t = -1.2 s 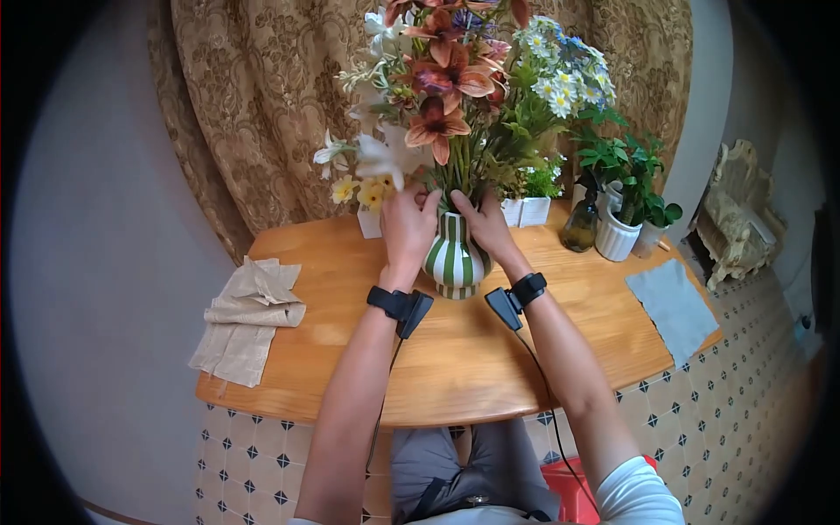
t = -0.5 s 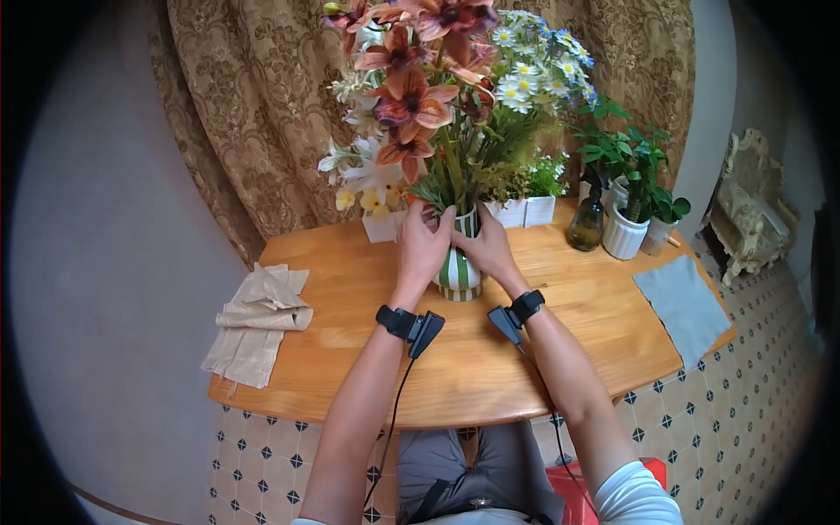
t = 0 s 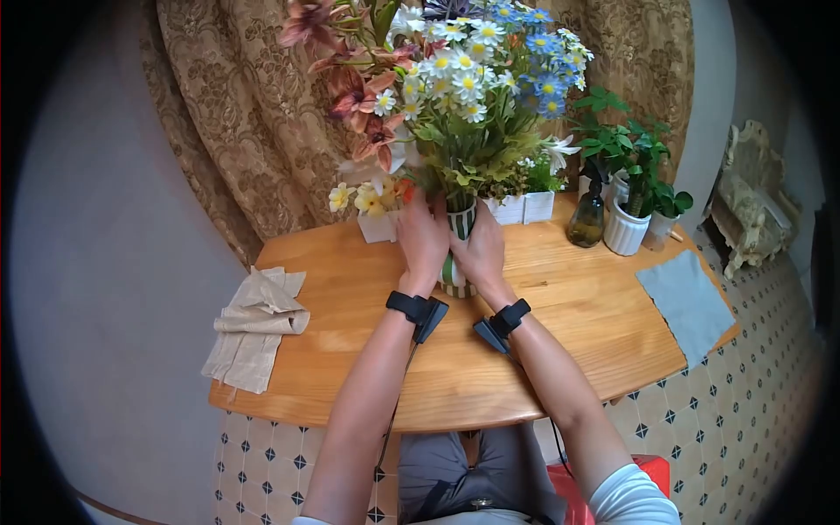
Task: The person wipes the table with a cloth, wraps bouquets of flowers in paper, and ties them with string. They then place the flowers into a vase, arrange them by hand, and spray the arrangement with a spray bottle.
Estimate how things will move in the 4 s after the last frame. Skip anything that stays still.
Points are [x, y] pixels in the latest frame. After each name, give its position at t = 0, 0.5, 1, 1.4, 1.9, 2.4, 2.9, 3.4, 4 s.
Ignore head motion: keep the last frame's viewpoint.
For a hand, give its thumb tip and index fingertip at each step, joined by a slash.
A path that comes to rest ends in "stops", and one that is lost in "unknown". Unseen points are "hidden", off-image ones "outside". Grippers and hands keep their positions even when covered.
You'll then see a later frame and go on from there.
green and white striped vase: [457, 260] [461, 255] [455, 255] [453, 256] [458, 240] [459, 236] [454, 236] [457, 234] [461, 232]
mixed flower bouquet: [453, 89] [446, 86] [439, 78] [438, 89] [439, 85] [462, 96] [467, 86] [472, 92] [452, 84]
left hand: [439, 195]/[431, 196] [440, 178]/[431, 174] [440, 179]/[431, 175] [422, 202]/[425, 199] [471, 255]/[431, 207] [477, 252]/[430, 213] [441, 281]/[422, 252] [414, 278]/[419, 276] [409, 277]/[415, 276]
right hand: [447, 225]/[469, 200] [462, 210]/[490, 181] [448, 192]/[489, 165] [436, 230]/[463, 190] [439, 203]/[446, 178] [438, 210]/[460, 190] [442, 208]/[466, 190] [463, 214]/[477, 200] [488, 237]/[491, 230]

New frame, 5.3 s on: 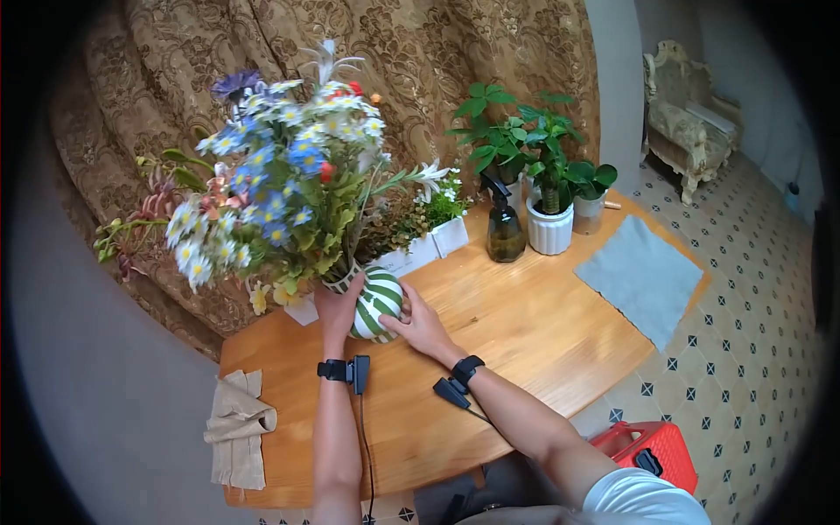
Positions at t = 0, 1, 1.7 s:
mixed flower bouquet: [276, 184] [297, 173] [297, 173]
amber spray bottle: [504, 231] [501, 232] [526, 295]
left hand: [361, 276]/[340, 266] [337, 353]/[343, 354] [338, 353]/[344, 357]
right hand: [382, 318]/[402, 282] [485, 202]/[501, 191] [501, 266]/[507, 251]

